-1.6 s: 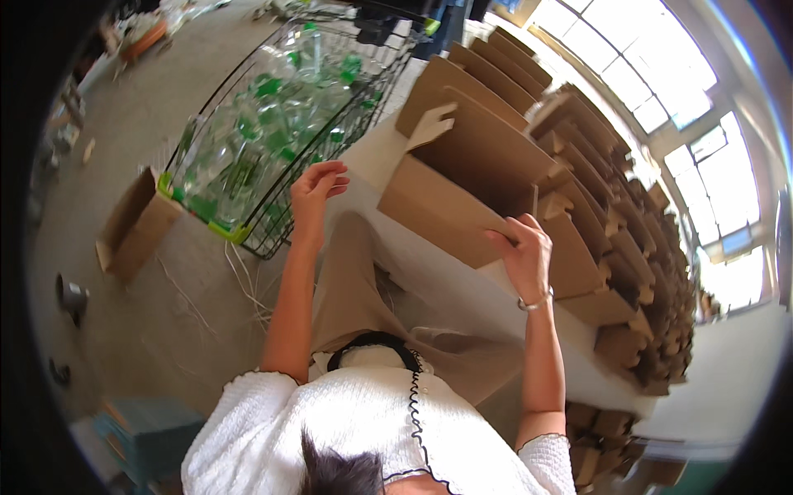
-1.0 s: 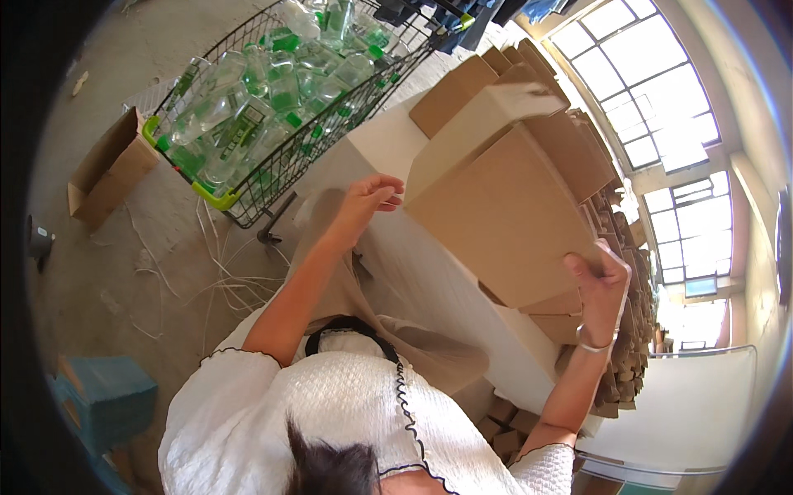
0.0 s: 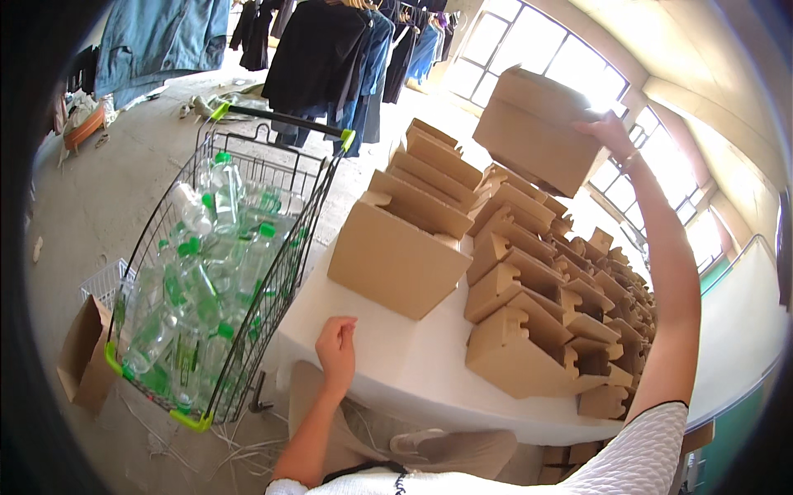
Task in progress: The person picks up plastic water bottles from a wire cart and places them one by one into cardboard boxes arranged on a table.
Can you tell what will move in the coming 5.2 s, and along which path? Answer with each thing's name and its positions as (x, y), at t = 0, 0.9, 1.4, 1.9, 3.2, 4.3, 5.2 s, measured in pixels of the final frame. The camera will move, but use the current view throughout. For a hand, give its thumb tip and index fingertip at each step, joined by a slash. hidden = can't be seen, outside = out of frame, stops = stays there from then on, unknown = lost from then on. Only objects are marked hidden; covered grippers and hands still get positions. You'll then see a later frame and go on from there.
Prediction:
open brown cardboard box: (539, 130) (481, 130) (481, 139) (476, 142) (457, 132) (451, 145) (458, 134)
open brown cardboard box: (434, 134) (434, 134) (434, 134) (434, 134) (277, 68) (157, 232) (142, 282)
left hand: (347, 327)/(353, 323) (350, 340)/(356, 330) (328, 326)/(335, 320) (421, 112)/(419, 108) (220, 47)/(222, 38) (85, 299)/(78, 276) (93, 361)/(88, 344)
right hand: (576, 123)/(580, 116) (506, 124)/(508, 119) (508, 132)/(511, 125) (498, 142)/(499, 142) (457, 134)/(463, 131) (454, 166)/(453, 159) (429, 189)/(434, 190)

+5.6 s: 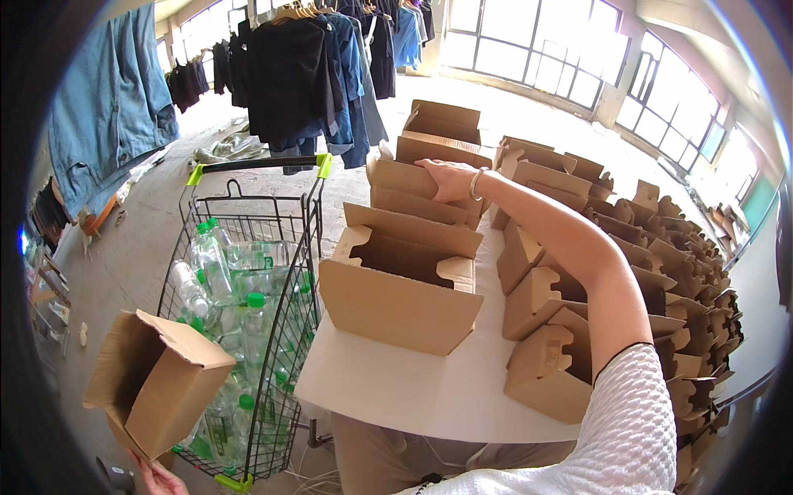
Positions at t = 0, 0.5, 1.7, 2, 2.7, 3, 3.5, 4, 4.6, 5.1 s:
open brown cardboard box: (159, 384) (163, 390) (176, 392) (173, 393) (176, 402) (178, 401) (181, 395) (364, 357) (418, 367) (426, 370)
open brown cardboard box: (400, 281) (400, 281) (400, 281) (400, 281) (400, 281) (400, 281) (425, 245) (424, 236) stops
open brown cardboard box: (419, 208) (419, 208) (419, 208) (419, 208) (442, 191) (436, 181) stops
open brown cardboard box: (425, 171) (435, 174) (445, 144) stops
left hand: (141, 462)/(132, 449) (150, 471)/(140, 455) (156, 466)/(151, 456) (155, 470)/(147, 455) (164, 477)/(151, 461) (166, 478)/(151, 461) (168, 478)/(152, 460) (256, 421)/(247, 392) (334, 380)/(328, 358) (358, 367)/(351, 355)
right hand: (432, 202)/(417, 163) (438, 215)/(429, 207) (434, 171)/(441, 153) (420, 200)/(418, 184) (454, 177)/(457, 166) (426, 185)/(428, 176) (452, 196)/(461, 185) (480, 221)/(472, 193) (452, 408)/(454, 361) (435, 415)/(442, 409)

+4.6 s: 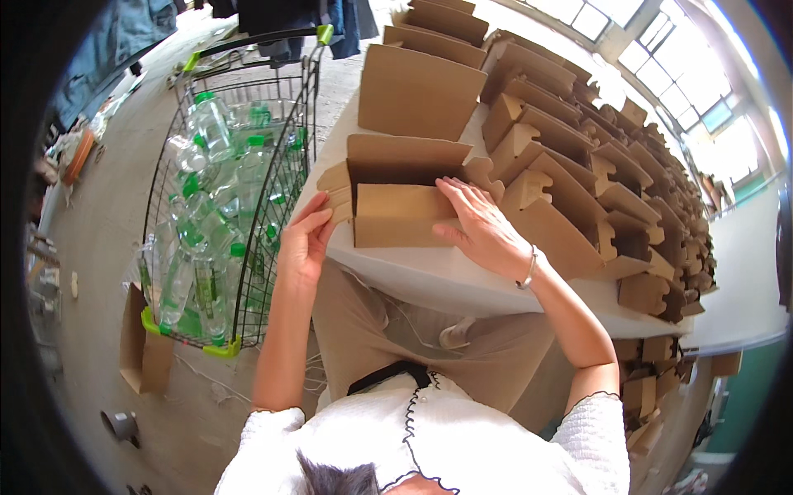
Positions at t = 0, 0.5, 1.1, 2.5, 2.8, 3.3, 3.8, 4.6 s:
clear water bottle with green cap: hidden hidden hidden (173, 257) (170, 276) (171, 249) (379, 166) (430, 175)
left hand: (326, 212)/(321, 193) (353, 184)/(344, 181) (393, 218)/(350, 166) (163, 279)/(174, 288) (159, 270)/(155, 281) (178, 262)/(139, 246) (409, 193)/(371, 130) (418, 198)/(436, 157)
right hand: (440, 230)/(443, 179) (424, 239)/(431, 228) (448, 225)/(453, 198) (449, 213)/(476, 203) (448, 213)/(475, 206) (443, 216)/(459, 194) (430, 222)/(449, 197) (422, 232)/(453, 170)

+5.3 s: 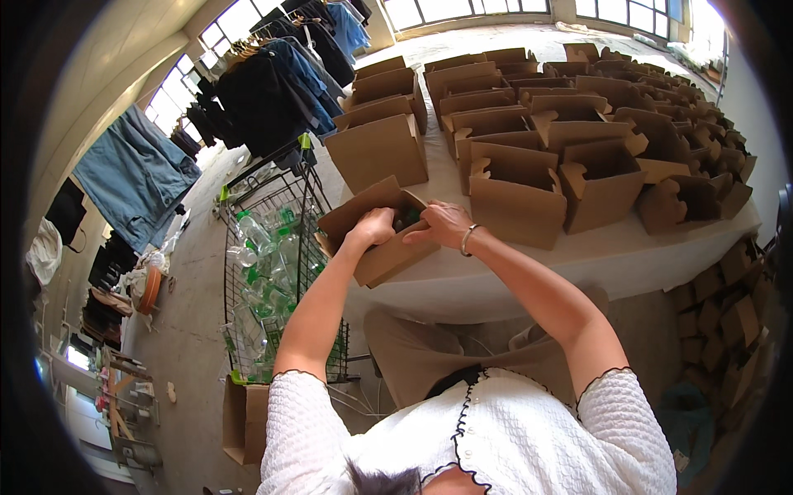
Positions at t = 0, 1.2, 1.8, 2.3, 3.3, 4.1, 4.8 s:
open brown cardboard box: (375, 235) (368, 239) (350, 190) (365, 179) stops
open brown cardboard box: (377, 148) (377, 148) (377, 148) (363, 127) (371, 141) (370, 139) (357, 141)
clear water bottle with green cap: (401, 220) hidden hidden hidden hidden (357, 192) (357, 192)
left hand: (391, 232)/(395, 218) (394, 286)/(359, 267) (369, 213)/(343, 199) (345, 189)/(347, 182) (343, 156)/(360, 152) (343, 157)/(363, 155) (335, 159)/(358, 152)
right hand: (404, 242)/(432, 229) (432, 235)/(440, 228) (404, 185)/(413, 166) (442, 129)/(427, 133) unknown

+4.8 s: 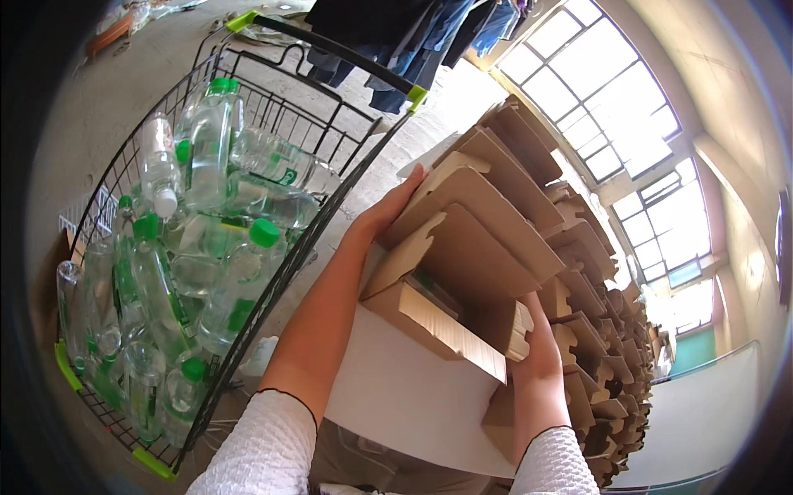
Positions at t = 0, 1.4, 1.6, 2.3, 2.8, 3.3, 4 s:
open brown cardboard box: (501, 418) (501, 418) (501, 418) (501, 418) (541, 420) (477, 412) (470, 392)
left hand: (419, 166)/(437, 181) (413, 166)/(428, 188) (363, 167)/(377, 175) (382, 380)/(382, 354) (397, 411)/(397, 384) (490, 443)/(477, 401) (426, 401)/(419, 409)

